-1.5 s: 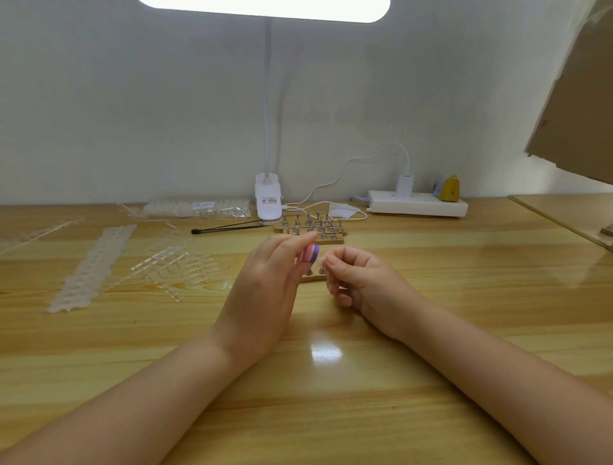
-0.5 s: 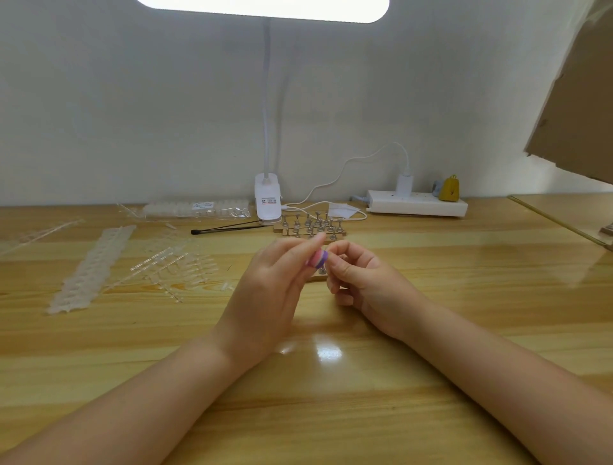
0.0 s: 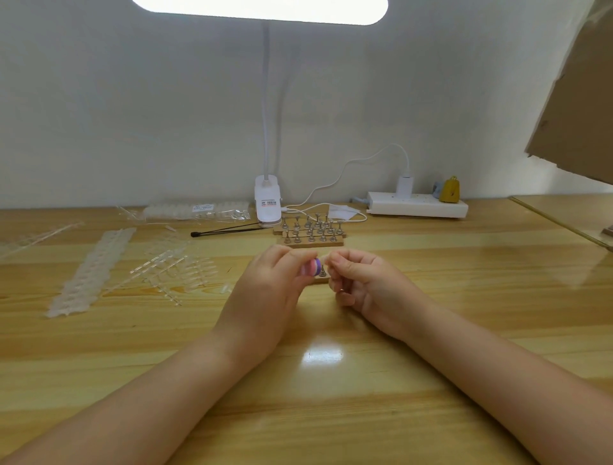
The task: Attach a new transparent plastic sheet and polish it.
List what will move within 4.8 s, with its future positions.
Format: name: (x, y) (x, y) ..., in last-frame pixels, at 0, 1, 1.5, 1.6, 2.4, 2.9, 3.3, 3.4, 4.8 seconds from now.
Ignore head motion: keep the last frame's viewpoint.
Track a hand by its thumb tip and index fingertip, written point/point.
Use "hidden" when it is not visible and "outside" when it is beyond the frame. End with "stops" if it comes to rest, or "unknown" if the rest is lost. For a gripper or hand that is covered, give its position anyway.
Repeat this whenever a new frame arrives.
pink and purple nail buffer: (310, 268) (315, 259) (331, 275) (333, 280) (331, 272) (307, 262) (317, 262) (316, 268) (309, 264)
left hand: (309, 272)/(315, 255) (310, 263)/(312, 244) (325, 275)/(333, 253) (323, 279)/(335, 260) (325, 275)/(332, 254) (303, 269)/(309, 249) (313, 269)/(316, 245) (312, 271)/(316, 252) (297, 274)/(306, 246)

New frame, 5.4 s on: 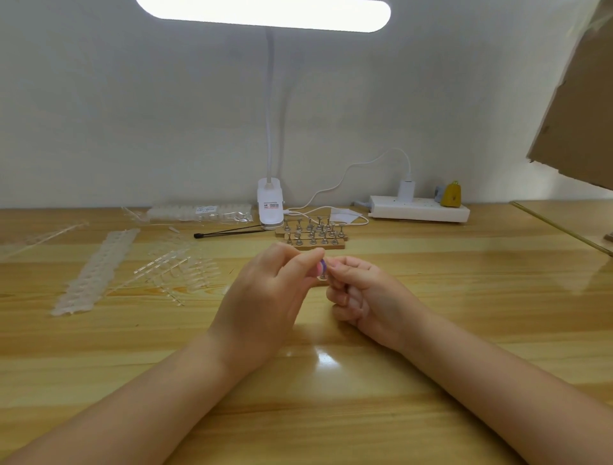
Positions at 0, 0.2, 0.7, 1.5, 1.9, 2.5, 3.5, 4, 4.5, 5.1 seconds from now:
pink and purple nail buffer: (318, 268) (317, 267) (303, 267) (328, 272) (316, 273) (312, 268) (302, 265) (336, 278) (311, 265) (313, 268)
left hand: (312, 272)/(316, 250) (314, 274)/(319, 246) (300, 273)/(305, 254) (318, 286)/(336, 268) (314, 278)/(327, 255) (307, 275)/(319, 252) (297, 270)/(305, 250) (327, 277)/(331, 261) (301, 270)/(311, 253) (307, 277)/(327, 267)
right hand: (324, 265)/(324, 273) (326, 264)/(321, 268) (325, 265)/(321, 267) (319, 275)/(323, 281) (326, 266)/(325, 269) (324, 266)/(324, 268) (325, 266)/(317, 268) (326, 264)/(332, 275) (325, 267)/(327, 278) (320, 272)/(323, 286)

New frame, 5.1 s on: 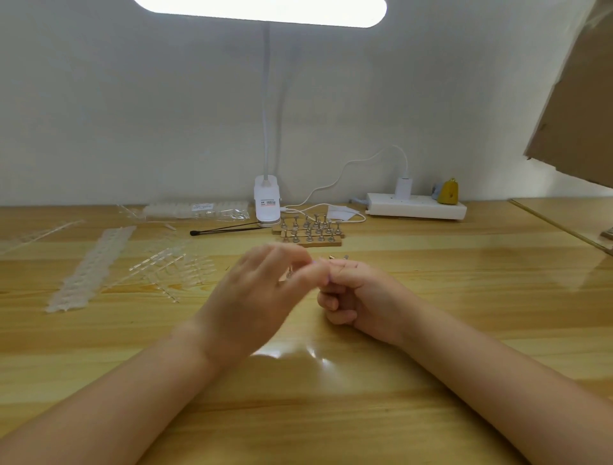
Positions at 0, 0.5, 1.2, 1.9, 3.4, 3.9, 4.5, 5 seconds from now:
pink and purple nail buffer: (309, 265) (311, 267) (309, 271) (315, 269) (296, 307) stops
clear plastic nail tip: (320, 273) (318, 276) (321, 270) (321, 266) (349, 264) (343, 263) (306, 269) (307, 270)
left hand: (303, 273)/(322, 263) (298, 266)/(307, 254) (296, 271)/(307, 261) (299, 267)/(310, 253) (279, 263)/(270, 257) (283, 265)/(273, 262) (320, 279)/(307, 260) (313, 277)/(305, 264)
right hand: (315, 269)/(318, 282) (313, 264)/(319, 282) (315, 259)/(321, 278) (320, 253)/(318, 270) (348, 268)/(349, 260) (342, 262)/(341, 263) (313, 276)/(307, 269) (309, 279)/(303, 274)

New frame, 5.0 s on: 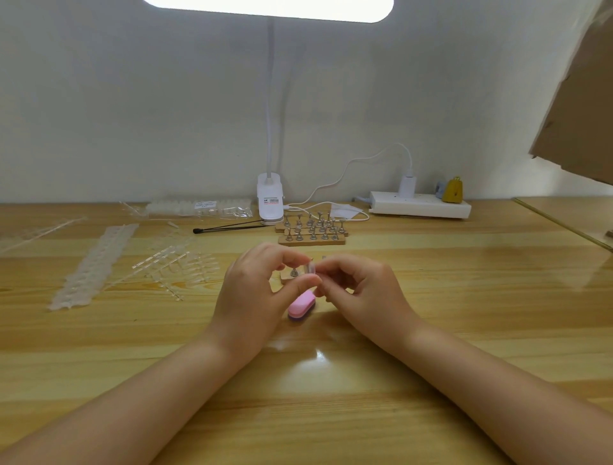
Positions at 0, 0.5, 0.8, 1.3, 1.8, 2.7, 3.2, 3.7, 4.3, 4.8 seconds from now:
clear plastic nail tip: (312, 268) (311, 272) (306, 277) (318, 272) (321, 265) (351, 260) (352, 257) (352, 257) hidden hidden
clear plastic sprue of nail tips: hidden hidden hidden hidden hidden hidden hidden hidden (302, 272) (307, 249)
left hand: (319, 275)/(311, 262) (324, 281)/(309, 265) (320, 288)/(306, 272) (312, 270)/(305, 267) (325, 282)/(315, 258) (289, 259)/(285, 243) (259, 277)/(234, 282) (230, 251)/(217, 272) (288, 250)/(303, 272) (307, 258)/(310, 271)
right hand: (314, 277)/(308, 272) (317, 272)/(305, 277) (310, 280)/(302, 280) (321, 276)/(305, 286) (316, 277)/(316, 272) (345, 264)/(350, 259) (354, 259)/(353, 252) (343, 258)/(343, 247) (317, 271)/(312, 263) (325, 261)/(331, 247)

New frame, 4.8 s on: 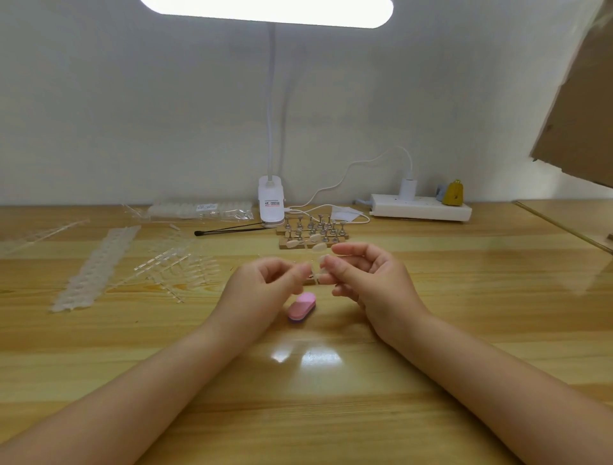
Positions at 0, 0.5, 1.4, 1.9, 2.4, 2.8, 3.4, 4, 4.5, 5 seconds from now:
pink and purple nail buffer: (302, 306) (302, 306) (302, 306) (302, 306) (293, 275) (302, 267) (303, 267) (317, 278) (312, 260) (309, 266)
clear plastic sprue of nail tips: (307, 251) (304, 251) (307, 249) (253, 260) (205, 271) stops
clear plastic nail tip: hidden (315, 276) (314, 270) (324, 260) stops
left hand: (307, 261)/(310, 274) (302, 273)/(302, 286) (307, 268)/(316, 279) (254, 259)/(227, 273) (306, 270)/(306, 258) (297, 266)/(305, 251) (295, 272)/(307, 249) (313, 280)/(318, 261) (309, 267)/(315, 247) (302, 269)/(318, 243)
right hand: (325, 263)/(331, 250) (312, 272)/(310, 274) (317, 268)/(307, 275) (326, 262)/(319, 267) (329, 262)/(319, 264) (324, 264)/(322, 271) (325, 264)/(322, 267) (324, 269)/(320, 276) (325, 267)/(319, 271) (325, 264)/(324, 266)

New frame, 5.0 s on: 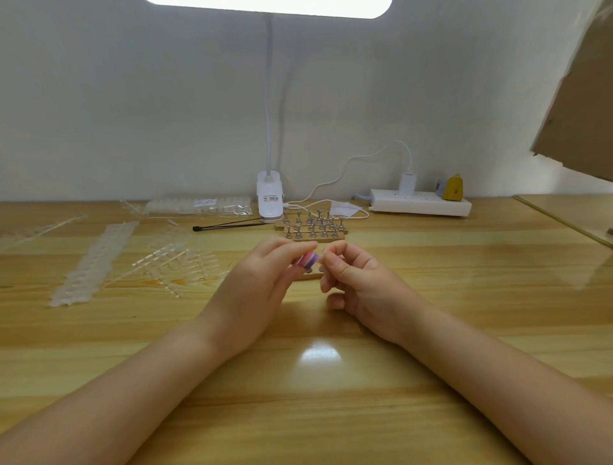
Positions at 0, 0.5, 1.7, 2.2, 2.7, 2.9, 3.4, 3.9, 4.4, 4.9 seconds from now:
pink and purple nail buffer: (306, 260) (313, 254) (309, 262) (307, 264) (314, 255) (297, 261) (297, 259) (311, 265) (299, 252) (292, 261)
left hand: (300, 263)/(316, 238) (308, 259)/(314, 234) (308, 263)/(311, 249) (308, 266)/(311, 251) (306, 260)/(315, 235) (292, 264)/(299, 245) (296, 264)/(301, 243) (305, 267)/(313, 245) (297, 258)/(301, 235) (290, 262)/(294, 245)
right hand: (323, 258)/(322, 260) (321, 261)/(314, 264) (317, 261)/(317, 272) (324, 259)/(321, 260) (321, 259)/(321, 261) (323, 254)/(319, 261) (319, 261)/(326, 259) (313, 270)/(305, 272) (318, 266)/(312, 270) (319, 266)/(312, 268)

